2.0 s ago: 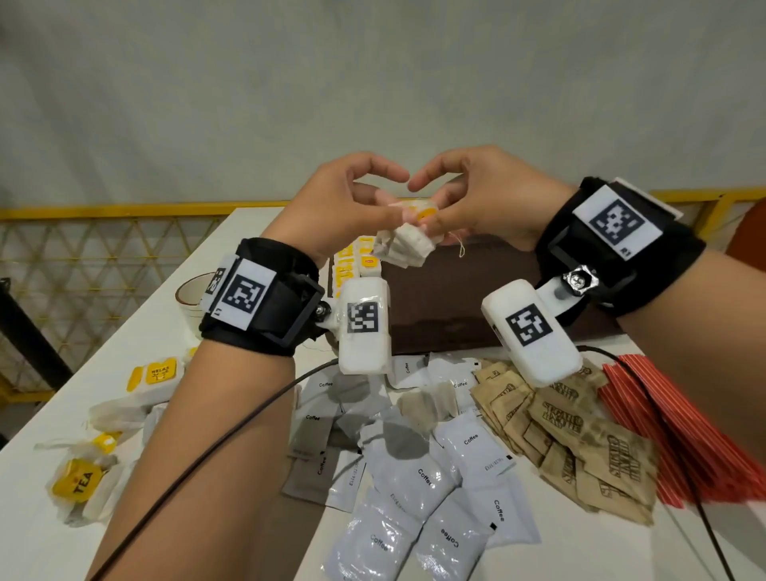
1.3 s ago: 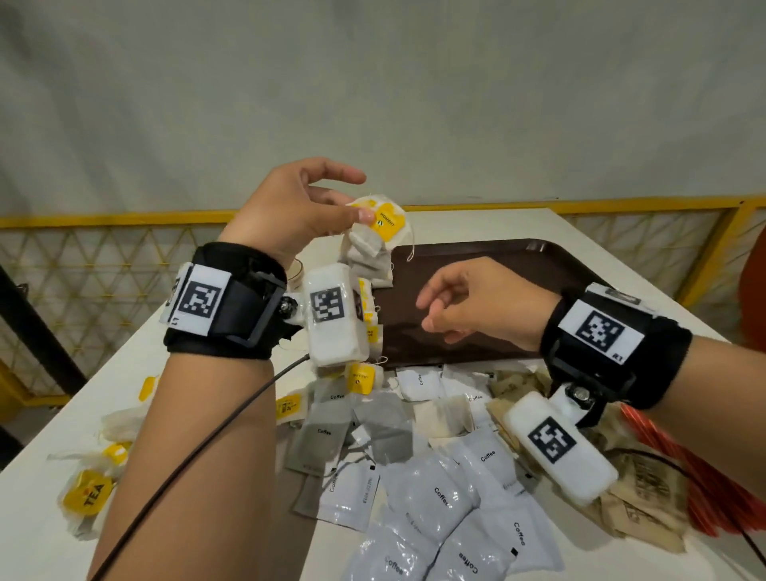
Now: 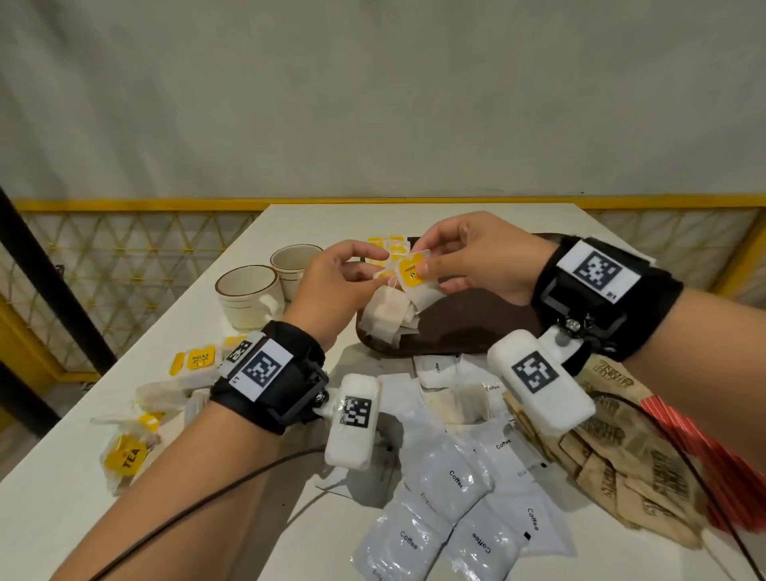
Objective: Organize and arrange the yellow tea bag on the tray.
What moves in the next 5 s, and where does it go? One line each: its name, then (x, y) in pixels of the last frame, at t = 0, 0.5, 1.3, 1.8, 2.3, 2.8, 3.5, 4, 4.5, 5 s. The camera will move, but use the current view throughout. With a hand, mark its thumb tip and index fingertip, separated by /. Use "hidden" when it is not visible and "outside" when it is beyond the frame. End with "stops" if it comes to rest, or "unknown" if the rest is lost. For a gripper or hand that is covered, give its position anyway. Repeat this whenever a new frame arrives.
bunch of yellow-tagged tea bags: (389, 309) (400, 312) (404, 319) (394, 311) (396, 308) (394, 293) (390, 304) (392, 296) (424, 265) (413, 263)
yellow-tagged tea bag: (418, 278) (427, 234) (432, 242) (443, 251) (426, 259) (412, 284) hidden hidden hidden hidden
yellow-tagged tea bag: (457, 404) (457, 404) (457, 404) (457, 404) (457, 404) (457, 404) (457, 404) (451, 387) (450, 268) (426, 291)
left hand: (393, 278)/(388, 260) (398, 293)/(404, 273) (402, 305)/(403, 249) (394, 293)/(408, 273) (394, 291)/(400, 260) (388, 277)/(386, 252) (376, 290)/(377, 268) (377, 277)/(377, 258) (417, 257)/(421, 244) (405, 259)/(411, 247)
right hand: (414, 271)/(408, 258) (428, 229)/(427, 221) (418, 220)/(427, 219) (431, 243)/(423, 232) (422, 257)/(415, 244) (409, 284)/(403, 275) (458, 409)/(445, 382) (450, 390)/(458, 378) (452, 276)/(452, 263) (436, 256)/(442, 254)

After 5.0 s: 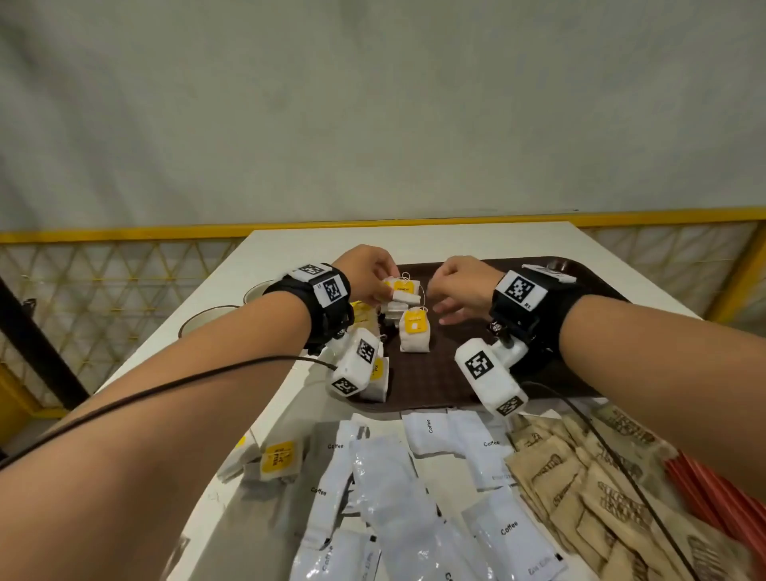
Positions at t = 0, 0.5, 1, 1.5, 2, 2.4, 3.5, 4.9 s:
bunch of yellow-tagged tea bags: (401, 297) (404, 309) (409, 315) (399, 312) (396, 313) (391, 316) (398, 321) (396, 323)
yellow-tagged tea bag: (414, 331) (414, 331) (414, 331) (414, 331) (416, 336) (414, 335) (413, 345) (401, 344)
left hand: (391, 293)/(397, 280) (379, 275)/(386, 275) (390, 284)/(397, 284) (390, 294)/(391, 294) (379, 283)/(374, 284) (389, 296)/(385, 297) (388, 310)/(378, 302) (387, 313)/(376, 309)
right hand: (425, 291)/(431, 289) (417, 294)/(411, 296) (414, 309)/(405, 304) (407, 303)/(402, 294) (410, 316)/(409, 298) (404, 317)/(403, 294) (420, 321)/(411, 312) (409, 355)/(413, 329)

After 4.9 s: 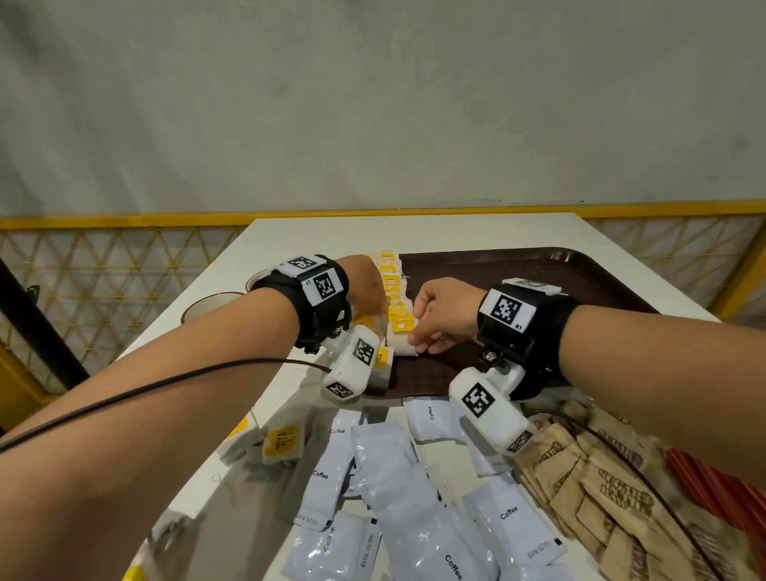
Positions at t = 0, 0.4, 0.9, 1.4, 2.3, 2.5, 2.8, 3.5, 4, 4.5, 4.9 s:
left hand: (390, 301)/(379, 297) (367, 292)/(367, 293) (372, 287)/(369, 287) (384, 265)/(382, 262) (384, 278)/(368, 273) (381, 268)/(368, 266) (376, 272)/(367, 267) (382, 283)/(374, 281) (379, 290)/(371, 287) (389, 286)/(374, 285) (389, 289)/(382, 287)
right hand: (411, 343)/(416, 317) (421, 328)/(416, 321) (420, 312)/(413, 304) (419, 299)/(399, 287) (413, 297)/(397, 290) (414, 296)/(395, 284) (413, 298)/(396, 285) (411, 301)/(406, 292) (409, 317)/(413, 307) (408, 315)/(410, 303) (401, 313)/(410, 309)

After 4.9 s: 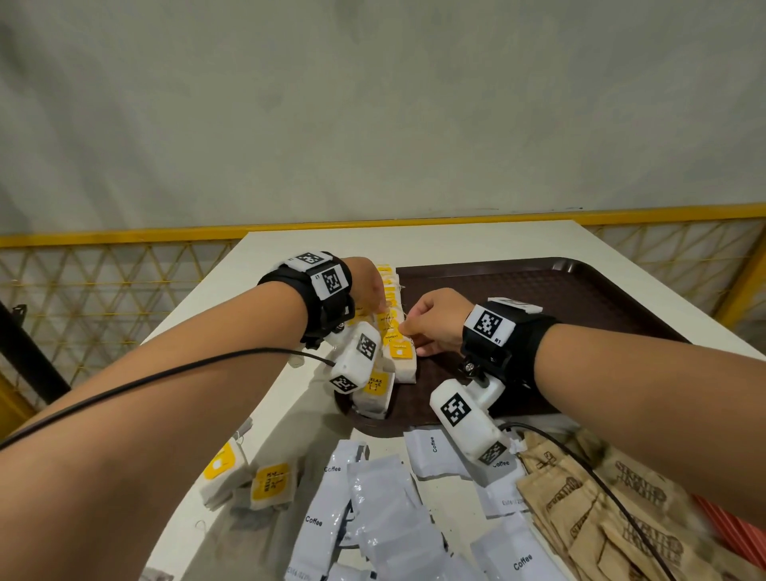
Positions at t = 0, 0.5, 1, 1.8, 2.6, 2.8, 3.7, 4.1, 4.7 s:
yellow-tagged tea bag: (376, 392) (376, 392) (374, 389) (376, 389) (368, 384) (368, 386) (361, 384) (360, 383) (371, 386)
left hand: (386, 306)/(378, 304) (384, 303)/(373, 301) (388, 361)/(385, 354) (384, 402)/(390, 372) (367, 379)/(362, 363) (361, 371)/(357, 362) (356, 349)/(350, 353) (353, 351)/(348, 356) (354, 324)/(353, 331)
right hand: (399, 333)/(408, 329) (407, 335)/(410, 329) (404, 378)/(413, 346) (417, 380)/(421, 357) (370, 399)/(378, 396) (365, 400)/(379, 397) (364, 409)/(358, 404) (368, 399)/(352, 404) (417, 322)/(407, 316)

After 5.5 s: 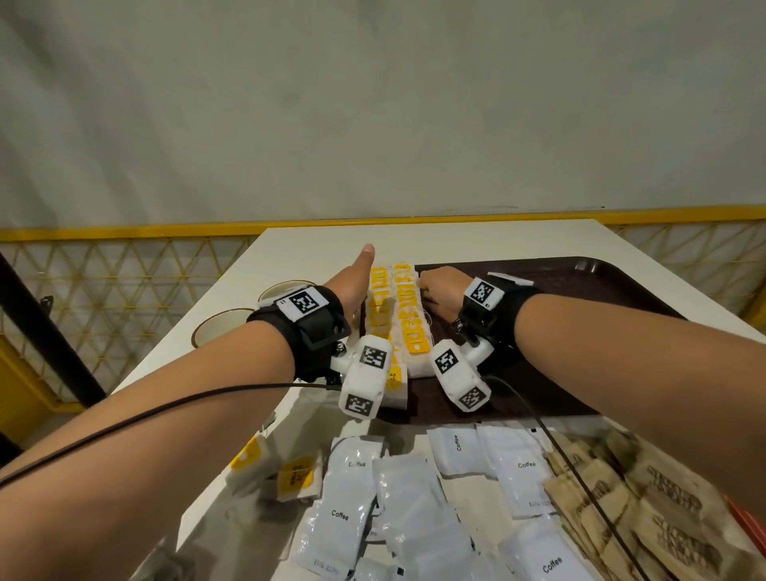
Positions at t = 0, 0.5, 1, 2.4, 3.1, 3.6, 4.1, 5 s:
yellow-tagged tea bag: outside outside outside outside outside (286, 322) (469, 362) (425, 354)
handful of yellow-tagged tea bags: (298, 477) (298, 477) (298, 477) (285, 433) (231, 467) (376, 364) (523, 396) (510, 404)
left hand: (374, 246)/(367, 278) (372, 234)/(366, 251) outside/(205, 518) outside/(201, 557) (159, 569)/(164, 554) (281, 322)/(256, 308) (454, 361)/(449, 345) (419, 341)/(424, 336)
right hand: (421, 286)/(423, 279) (411, 283)/(413, 281) (276, 516)/(228, 417) (287, 452)/(265, 443) (215, 524)/(207, 476) (341, 334)/(341, 319) (533, 324)/(473, 337) (488, 383)/(467, 376)

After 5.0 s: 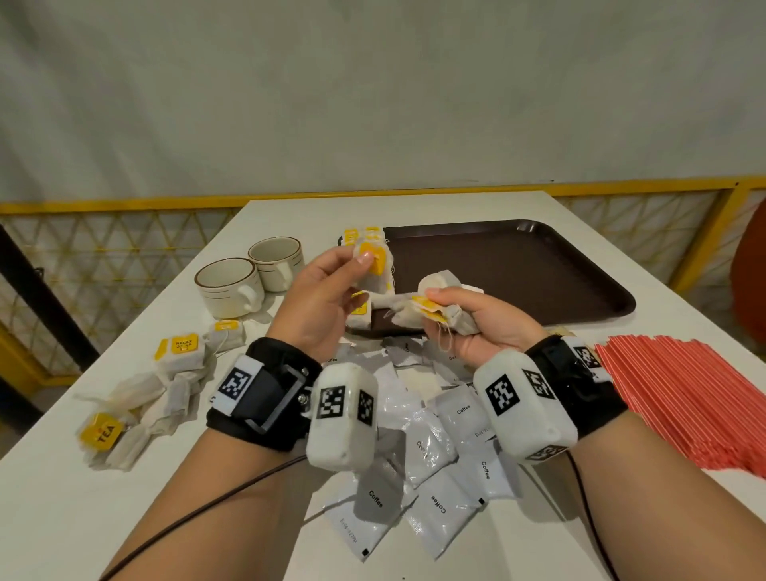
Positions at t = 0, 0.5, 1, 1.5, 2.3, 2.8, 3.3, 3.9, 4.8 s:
yellow-tagged tea bag: (373, 265) (377, 293) (375, 285) (375, 278) (388, 290) (385, 288) (389, 308) (387, 289) (386, 285)
left hand: (370, 257)/(374, 255) (372, 276)/(370, 283) (361, 292)/(382, 283) (376, 283)/(359, 263) (391, 281)/(399, 283) (383, 277)/(386, 273) (375, 293)/(401, 304) (375, 274)/(380, 293) (393, 290)/(395, 281)
right hand: (422, 291)/(411, 293) (408, 309)/(403, 307) (418, 293)/(421, 293) (417, 322)/(403, 280) (412, 290)/(414, 290) (424, 282)/(422, 279) (426, 282)/(433, 277) (414, 294)/(415, 293) (407, 305)/(405, 284)

